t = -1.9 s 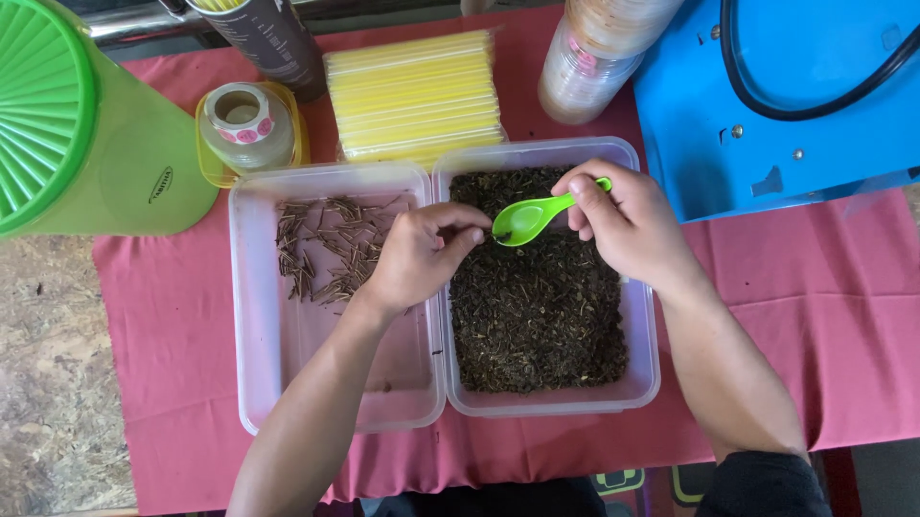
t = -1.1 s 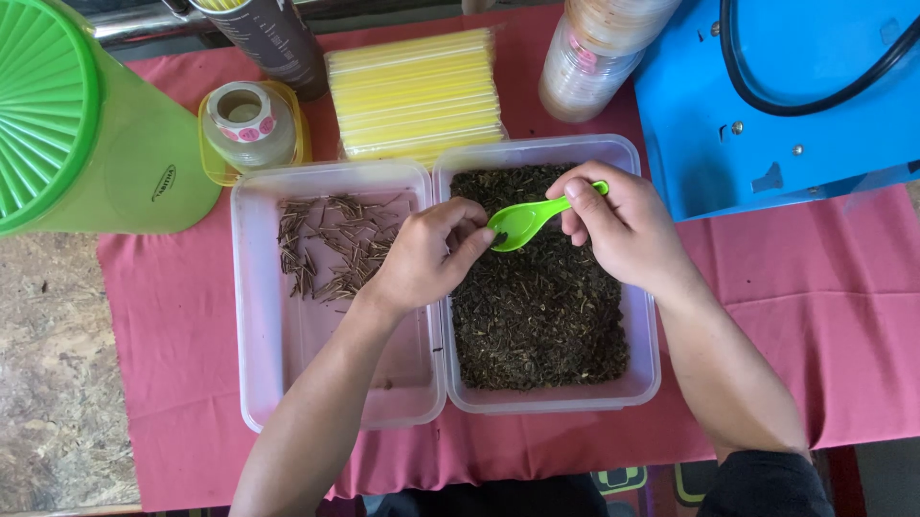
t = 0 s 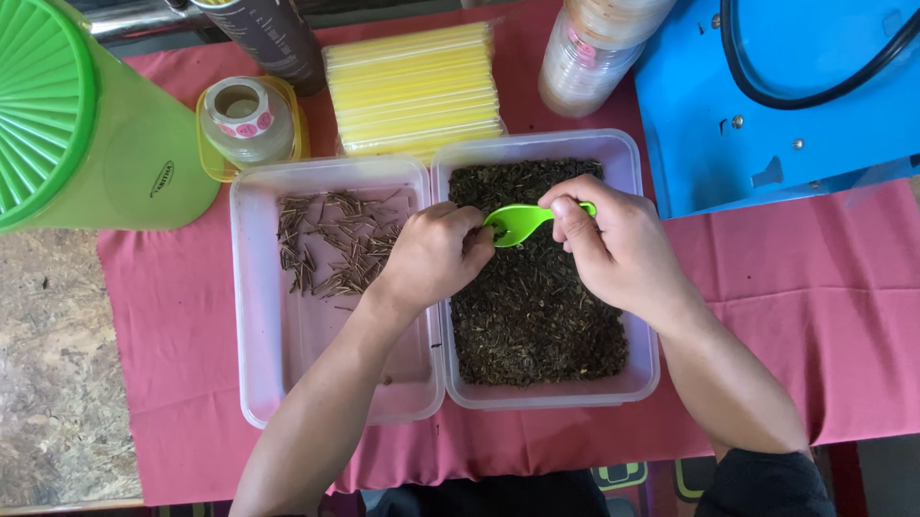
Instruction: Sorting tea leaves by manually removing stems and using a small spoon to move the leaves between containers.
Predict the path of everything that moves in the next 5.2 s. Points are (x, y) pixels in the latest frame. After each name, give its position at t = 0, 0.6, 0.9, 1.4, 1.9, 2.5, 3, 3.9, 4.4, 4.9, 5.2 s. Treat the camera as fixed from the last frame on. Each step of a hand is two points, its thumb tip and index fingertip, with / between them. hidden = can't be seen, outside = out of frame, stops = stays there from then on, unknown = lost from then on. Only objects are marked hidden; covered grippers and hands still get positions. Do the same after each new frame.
small green plastic spoon: (532, 218) (549, 208) (550, 209) (529, 227) (511, 241) (557, 205) (558, 210) (552, 229) (571, 216) (557, 231) (581, 201)
small brown tea stem: (497, 233) (491, 223) (491, 226) (449, 241) hidden hidden hidden hidden hidden hidden hidden
left hand: (484, 231)/(479, 234) (489, 227)/(485, 228) (491, 226)/(490, 225) (443, 246)/(447, 247) (355, 249)/(360, 240) (486, 222)/(490, 219) (467, 213)/(479, 217) (479, 221)/(490, 218) (475, 221)/(490, 218) stops
right hand: (563, 199)/(545, 214) (578, 187)/(564, 203) (577, 191)/(563, 207) (565, 210)/(546, 216) (544, 222)/(528, 229) (571, 206)/(552, 192) (567, 195)/(562, 207) (577, 220)/(558, 234) (576, 197)/(578, 210) (564, 205)/(558, 232) (594, 180)/(597, 191)

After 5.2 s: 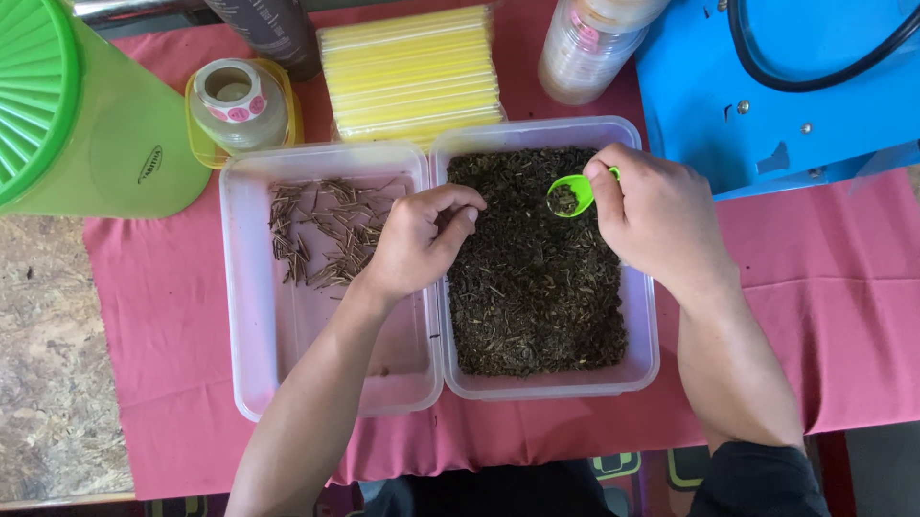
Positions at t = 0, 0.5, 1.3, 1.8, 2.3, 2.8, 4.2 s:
small green plastic spoon: (582, 190) (578, 199) (552, 228) (517, 252) (530, 247) (536, 207) (529, 193)
left hand: (469, 206)/(486, 204) (468, 204)/(483, 201) (468, 206)/(484, 201) (460, 201)/(476, 194) (451, 196)/(469, 187) (444, 191)/(459, 186) (466, 222)/(461, 219)
right hand: (596, 168)/(598, 180) (588, 177)/(593, 188) (548, 203)/(562, 219) (531, 253)/(527, 260) (547, 244)/(546, 252) (548, 198)/(540, 199) (546, 183)/(529, 184)

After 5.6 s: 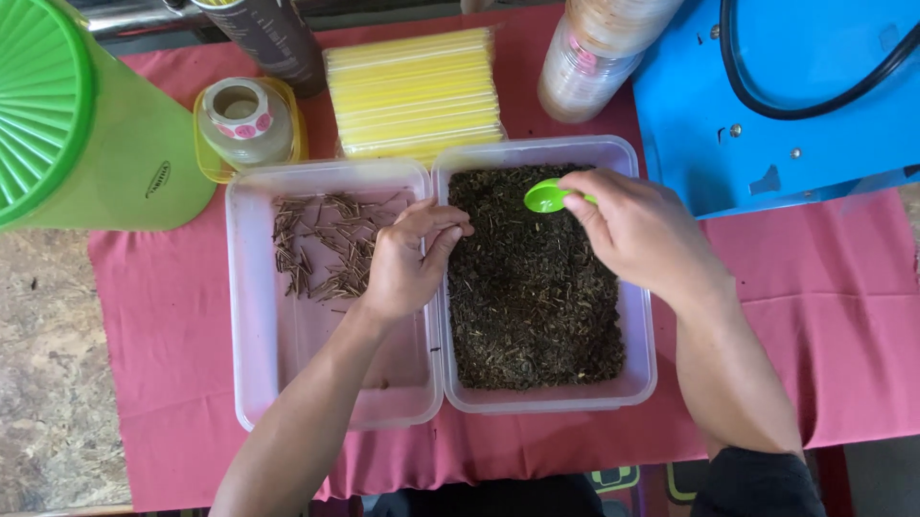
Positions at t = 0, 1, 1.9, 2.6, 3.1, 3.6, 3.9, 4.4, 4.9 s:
small green plastic spoon: (558, 195) (531, 232) (544, 239) (562, 210) (562, 222) (563, 220) (560, 222) (542, 214) (527, 229)
left hand: (460, 226)/(468, 218) (458, 228)/(465, 218) (455, 229)/(467, 216) (459, 234)/(471, 223) (504, 280)/(521, 269) (501, 270)/(510, 270) (482, 251)/(474, 247) (466, 244)/(478, 244) (377, 235)/(389, 227)
right hand: (570, 197)/(560, 186) (574, 266)/(533, 236) (567, 245)/(542, 228) (583, 216)/(572, 198) (583, 225)/(567, 212) (581, 225)/(565, 209) (578, 227)/(564, 213) (563, 223)/(547, 201) (556, 231)/(538, 222)

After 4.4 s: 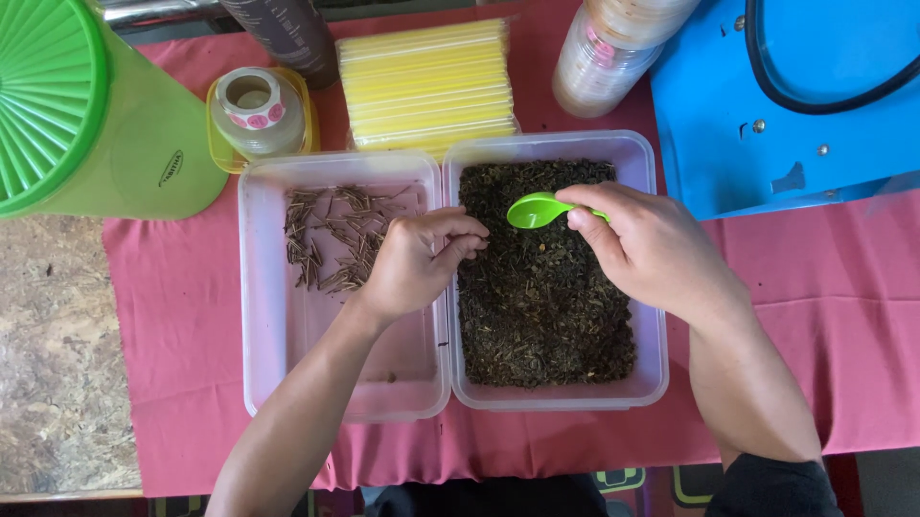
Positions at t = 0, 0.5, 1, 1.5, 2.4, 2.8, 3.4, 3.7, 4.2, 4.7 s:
small green plastic spoon: (553, 208) (538, 223) (496, 274) (531, 239) (560, 195) (578, 189) (524, 189) (526, 197) (575, 196) (539, 188)
left hand: (476, 237)/(487, 238) (386, 226)/(398, 219) (438, 240)/(451, 222) (449, 223)/(458, 199) stops
right hand: (575, 217)/(559, 195) (568, 225)/(549, 216) (520, 291)/(499, 275) (553, 235)/(536, 232) (563, 211)/(566, 201) (584, 203)/(582, 196) (508, 184)/(509, 185) (509, 194)/(500, 193) (563, 206)/(549, 208) (554, 197)/(538, 183)

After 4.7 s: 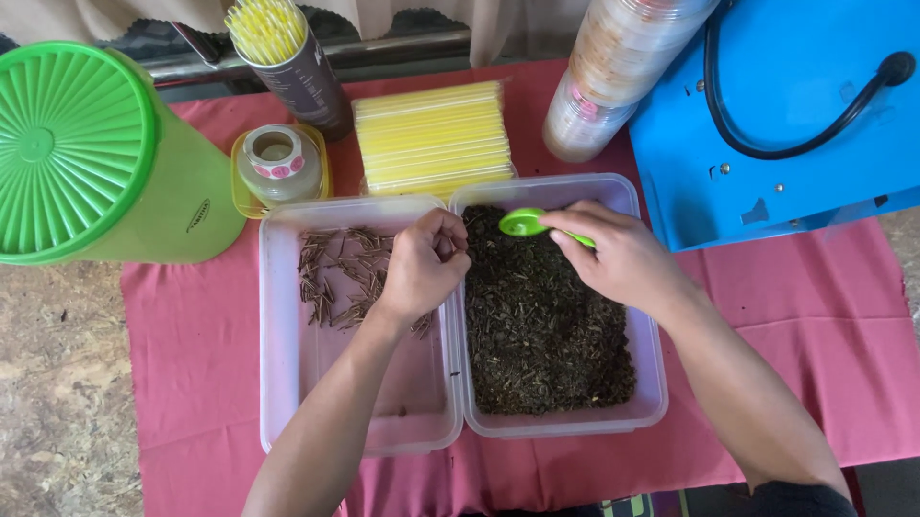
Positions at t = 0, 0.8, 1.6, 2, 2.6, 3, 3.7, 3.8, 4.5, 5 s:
small green plastic spoon: (539, 224) (492, 211) (562, 245) (555, 224) (547, 220) (521, 216) (549, 241) (554, 236) stops
left hand: (456, 258)/(462, 240) (456, 258)/(464, 241) (457, 258)/(463, 241) (477, 267)/(494, 261) (492, 254)/(497, 247) (476, 240)/(483, 239) (483, 244)/(488, 243) (487, 255)/(488, 253) (529, 273)/(523, 263) (535, 264)/(530, 264)
right hand: (553, 232)/(538, 220) (508, 230)/(489, 215) (578, 242)/(560, 234) (568, 211)/(557, 211) (558, 214)/(547, 214) (541, 230)/(524, 214) (565, 229)/(555, 232) (569, 227)/(558, 227) (579, 220)/(576, 238) (571, 225)/(569, 238)

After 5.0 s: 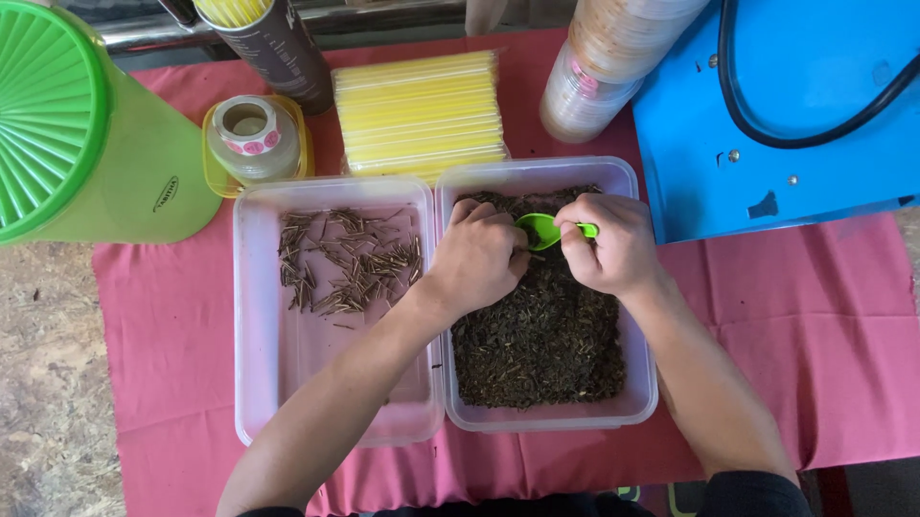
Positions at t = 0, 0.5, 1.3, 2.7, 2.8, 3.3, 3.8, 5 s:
small green plastic spoon: (551, 230) (561, 232) (549, 236) (535, 243) (535, 245) (531, 250) (529, 248) (554, 256)
left hand: (525, 253)/(520, 253) (476, 254)/(482, 254) (468, 245)/(476, 241) (481, 250)/(482, 245) (481, 254)/(479, 253) (481, 264)/(477, 251) (476, 256)/(481, 246) (470, 255)/(488, 245)
right hand: (563, 215)/(560, 228) (574, 223)/(574, 233) (561, 222)/(568, 241) (553, 223)/(541, 233) (555, 222)/(540, 234) (545, 233)/(532, 240) (545, 230)/(533, 240) (565, 244)/(579, 262)

